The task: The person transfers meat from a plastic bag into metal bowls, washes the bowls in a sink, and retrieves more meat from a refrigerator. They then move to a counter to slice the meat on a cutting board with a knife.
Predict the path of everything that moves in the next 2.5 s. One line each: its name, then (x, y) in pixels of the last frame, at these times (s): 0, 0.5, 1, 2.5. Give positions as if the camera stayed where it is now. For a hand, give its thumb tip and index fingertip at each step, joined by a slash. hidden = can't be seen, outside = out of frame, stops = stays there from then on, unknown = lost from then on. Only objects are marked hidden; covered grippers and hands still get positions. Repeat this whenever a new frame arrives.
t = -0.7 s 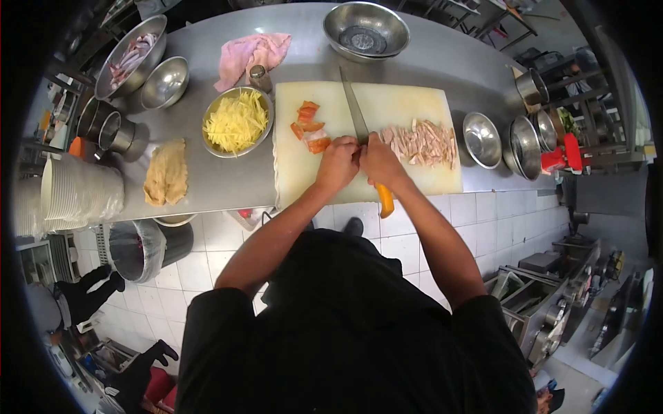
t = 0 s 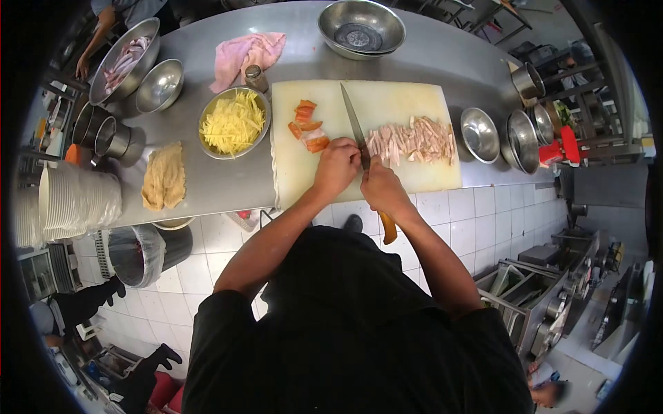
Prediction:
knife with orange handle: (367, 161) (370, 143) (389, 161) (516, 225)
left hand: (356, 155)/(357, 153) (357, 155)/(359, 155) (372, 141)/(367, 135) (470, 121)/(465, 110)
right hand: (371, 175)/(373, 171) (373, 150)/(376, 150) (390, 169)/(385, 164) (509, 252)/(510, 243)

